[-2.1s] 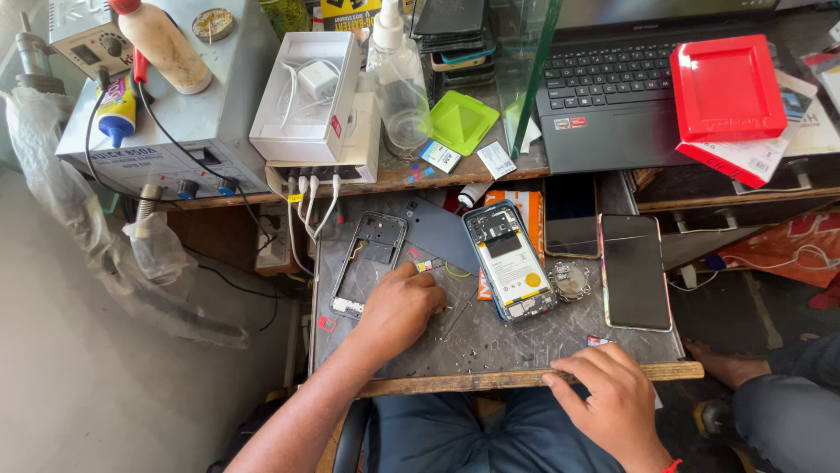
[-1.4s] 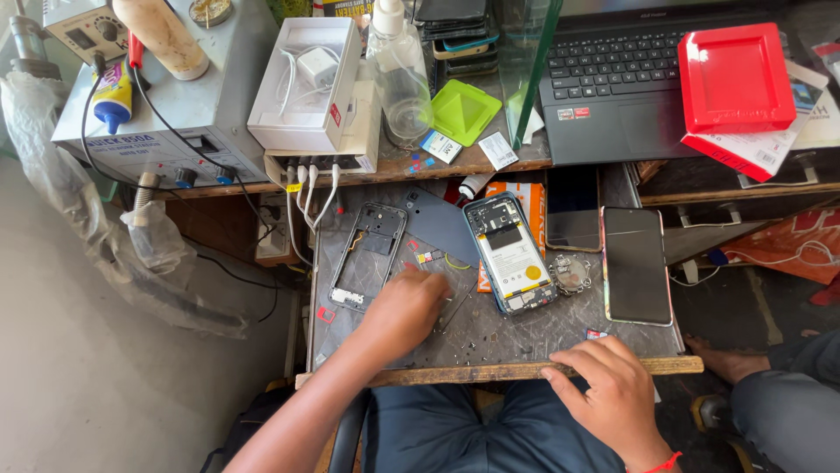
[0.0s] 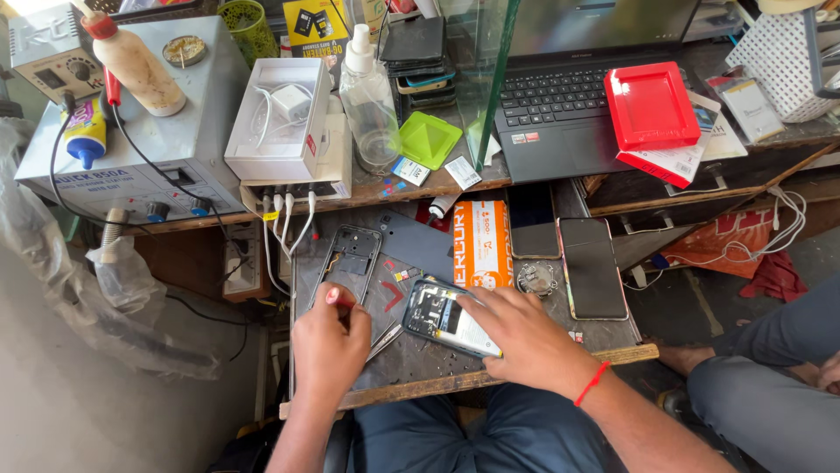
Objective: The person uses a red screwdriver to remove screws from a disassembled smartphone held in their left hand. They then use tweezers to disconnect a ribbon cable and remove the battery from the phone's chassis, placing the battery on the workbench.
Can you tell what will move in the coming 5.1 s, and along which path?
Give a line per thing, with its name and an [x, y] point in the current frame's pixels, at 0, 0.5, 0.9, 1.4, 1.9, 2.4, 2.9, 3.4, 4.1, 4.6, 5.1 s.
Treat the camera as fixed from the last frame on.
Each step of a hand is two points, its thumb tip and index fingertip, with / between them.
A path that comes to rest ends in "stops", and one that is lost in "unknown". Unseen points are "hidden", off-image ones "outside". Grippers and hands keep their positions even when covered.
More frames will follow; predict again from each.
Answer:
opened smartphone with white battery: [455, 319] [451, 332] [460, 334] [457, 330] [456, 336] [508, 309] [477, 367] [486, 368] [479, 376] stops
red screwdriver: [340, 302] [394, 328] [400, 327] [395, 325] [390, 325] [391, 330] [407, 332] [379, 277] [439, 340] hidden hidden
blue phone case with photo inside: [454, 321] [451, 334] [459, 337] [456, 333] [456, 339] [460, 329] stops
black motherboard cover plate: [428, 310] [424, 328] [425, 326] [421, 327] [421, 332] [468, 296] [458, 326] [473, 322] [470, 332] stops
left hand: [356, 306]/[348, 309] [405, 326]/[406, 312] [415, 335]/[412, 317] [412, 332]/[410, 314] [406, 330]/[407, 314] [412, 338]/[406, 327] [444, 345]/[425, 325] [406, 279]/[413, 281] [459, 344]/[446, 326] [461, 343]/[462, 327] [463, 345]/[462, 330]
right hand: [492, 362]/[463, 294] [493, 372]/[459, 303] [516, 360]/[516, 311] [502, 348]/[510, 300] [492, 344]/[494, 300] [555, 326]/[550, 282] [500, 402]/[481, 353] [489, 352]/[471, 323] [479, 361]/[475, 321] stops

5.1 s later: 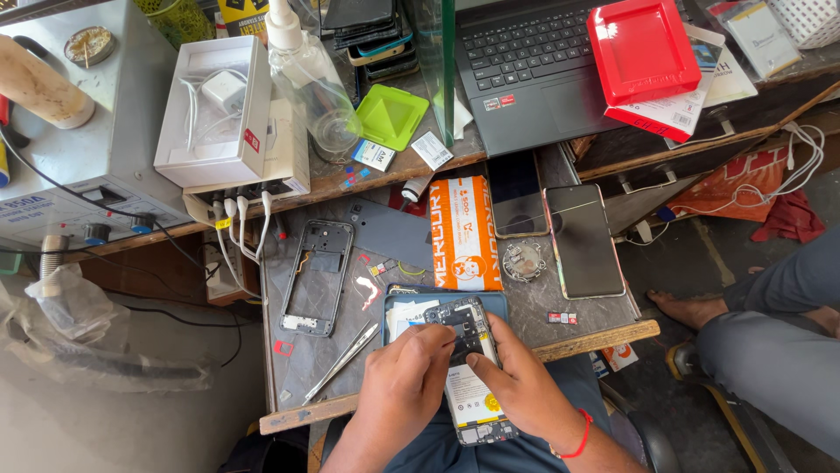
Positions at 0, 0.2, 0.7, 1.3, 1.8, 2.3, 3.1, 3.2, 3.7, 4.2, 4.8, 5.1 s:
opened smartphone with white battery: [472, 372] [472, 373] [475, 374] [474, 372] [471, 374] [465, 380] [451, 390] [456, 390] [459, 381] [481, 363] [472, 373] [464, 376]
red screwdriver: hidden hidden hidden [437, 340] [398, 338] [385, 340] hidden hidden hidden [378, 316] [387, 357] [382, 366]
black motherboard cover plate: [458, 326] [458, 325] [465, 327] [462, 328] [450, 323] [440, 326] hidden hidden hidden [465, 314] [455, 326] [449, 330]
left hand: [447, 347]/[443, 333] [458, 339]/[440, 335] [458, 360]/[440, 335] [452, 345]/[435, 325] [420, 335]/[393, 319] [406, 341]/[380, 320] [543, 292]/[563, 267] [571, 292]/[590, 268] [591, 310]/[604, 280] [370, 293]/[354, 273] [402, 359]/[390, 341] [399, 367]/[388, 352]
right hand: [470, 359]/[463, 318] [470, 359]/[463, 317] [469, 357]/[463, 319] [470, 358]/[462, 318] [470, 355]/[447, 317] [469, 350]/[437, 334] [446, 365]/[429, 344] [449, 362]/[433, 340] [452, 355]/[437, 323] [479, 352]/[465, 308] [470, 362]/[460, 322] [462, 365]/[451, 324]

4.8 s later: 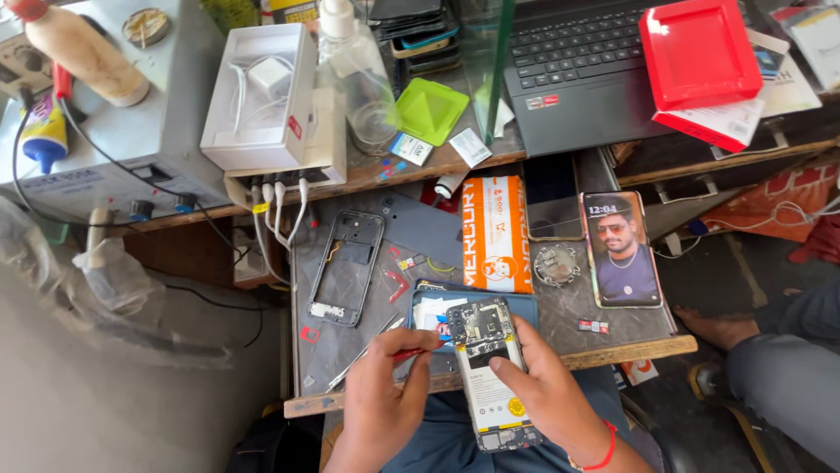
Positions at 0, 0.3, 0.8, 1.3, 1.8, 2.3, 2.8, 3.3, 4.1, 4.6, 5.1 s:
red screwdriver: [409, 353] [405, 363] [433, 332] [422, 340] [411, 347] [399, 324] [431, 320] [421, 313] [406, 314] [424, 322] [432, 317]
left hand: [424, 356]/[413, 338] [422, 365]/[411, 349] [432, 361]/[432, 344] [439, 349]/[426, 333] [437, 348]/[411, 319] [425, 322]/[400, 306] [438, 326]/[421, 319] [434, 322]/[414, 304] [426, 314]/[405, 296] [442, 323]/[420, 310] [454, 317]/[433, 306]

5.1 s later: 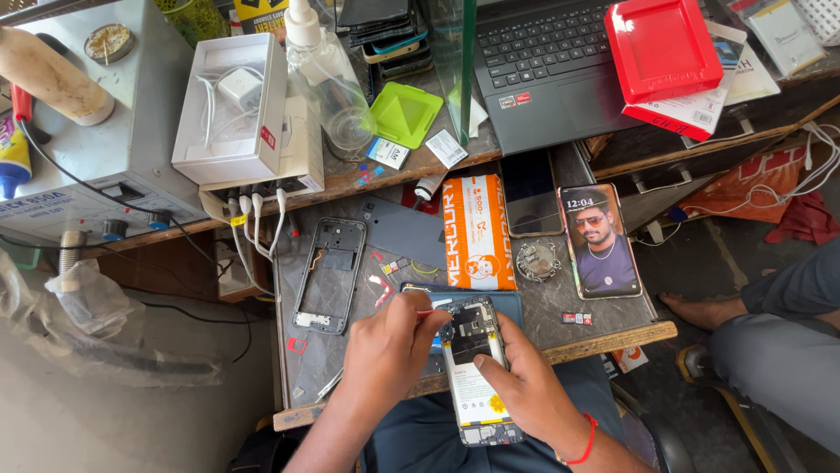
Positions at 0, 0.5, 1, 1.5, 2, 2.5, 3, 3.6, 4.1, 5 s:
red screwdriver: [424, 313] [424, 313] [428, 314] [428, 313] [450, 310] [457, 307] [465, 305] [445, 319] [460, 330] [464, 328]
left hand: [446, 313]/[425, 302] [446, 321]/[423, 296] [443, 329]/[423, 299] [448, 312]/[427, 299] [467, 313]/[448, 293] [470, 316]/[470, 299] [475, 311]/[463, 287] [465, 323]/[447, 300] [476, 337]/[459, 312] [471, 340]/[472, 315]

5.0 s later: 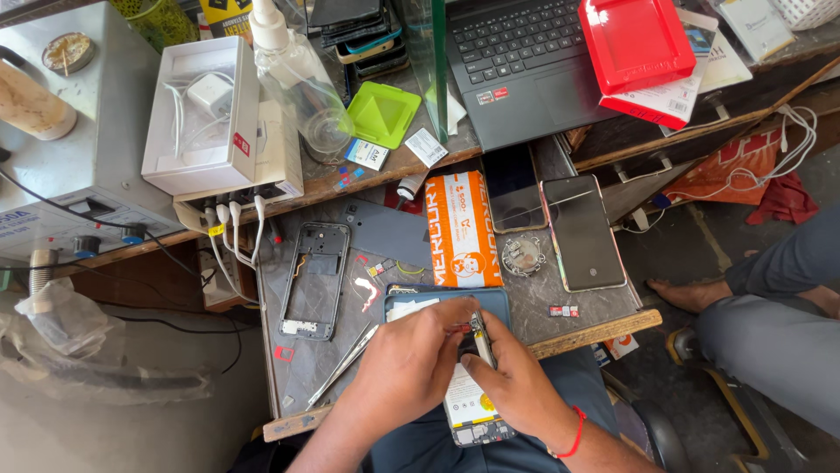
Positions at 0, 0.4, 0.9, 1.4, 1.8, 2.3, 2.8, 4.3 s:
red screwdriver: [449, 326] [451, 325] [452, 327] [401, 330] [427, 330] [419, 328] [382, 322] [320, 345]
black motherboard cover plate: [466, 330] [462, 323] [459, 323] [450, 322] [455, 324] [454, 323] [457, 318] [446, 317]
left hand: [457, 337]/[457, 313] [462, 335]/[447, 304] [464, 346]/[454, 309] [422, 331]/[394, 305] [450, 333]/[425, 306] [440, 330]/[412, 308] [388, 324]/[366, 319] [319, 344]/[312, 342]

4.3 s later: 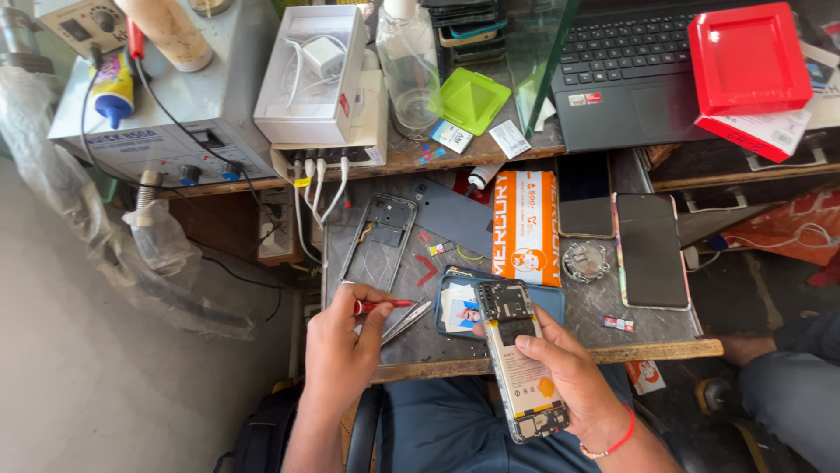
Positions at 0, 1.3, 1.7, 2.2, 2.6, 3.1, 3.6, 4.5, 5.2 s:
opened smartphone with white battery: [521, 361] [506, 373] [519, 376] [523, 375] [523, 374] [526, 376] [550, 385] [536, 386] [535, 401]
red screwdriver: [385, 305] [466, 313] [463, 300] [490, 357] [496, 348] [480, 331] [496, 354] [525, 396] [508, 378]
black motherboard cover plate: [505, 305] [496, 321] [508, 323] [517, 321] [524, 317] [503, 303] [478, 290] [481, 306] [481, 306]
left hand: [384, 304]/[378, 300] [480, 316]/[479, 300] [474, 298]/[465, 296] [511, 360]/[512, 334] [507, 336]/[503, 324] [496, 317]/[487, 304] [467, 310]/[474, 297] [539, 373]/[542, 351] [530, 372]/[532, 361]
right hand: [520, 340]/[496, 308] [499, 373]/[493, 318] [516, 375]/[512, 320] [519, 374]/[515, 318] [518, 372]/[514, 317] [519, 376]/[516, 320] [549, 386]/[545, 326] [528, 386]/[530, 330] [529, 403]/[530, 330]

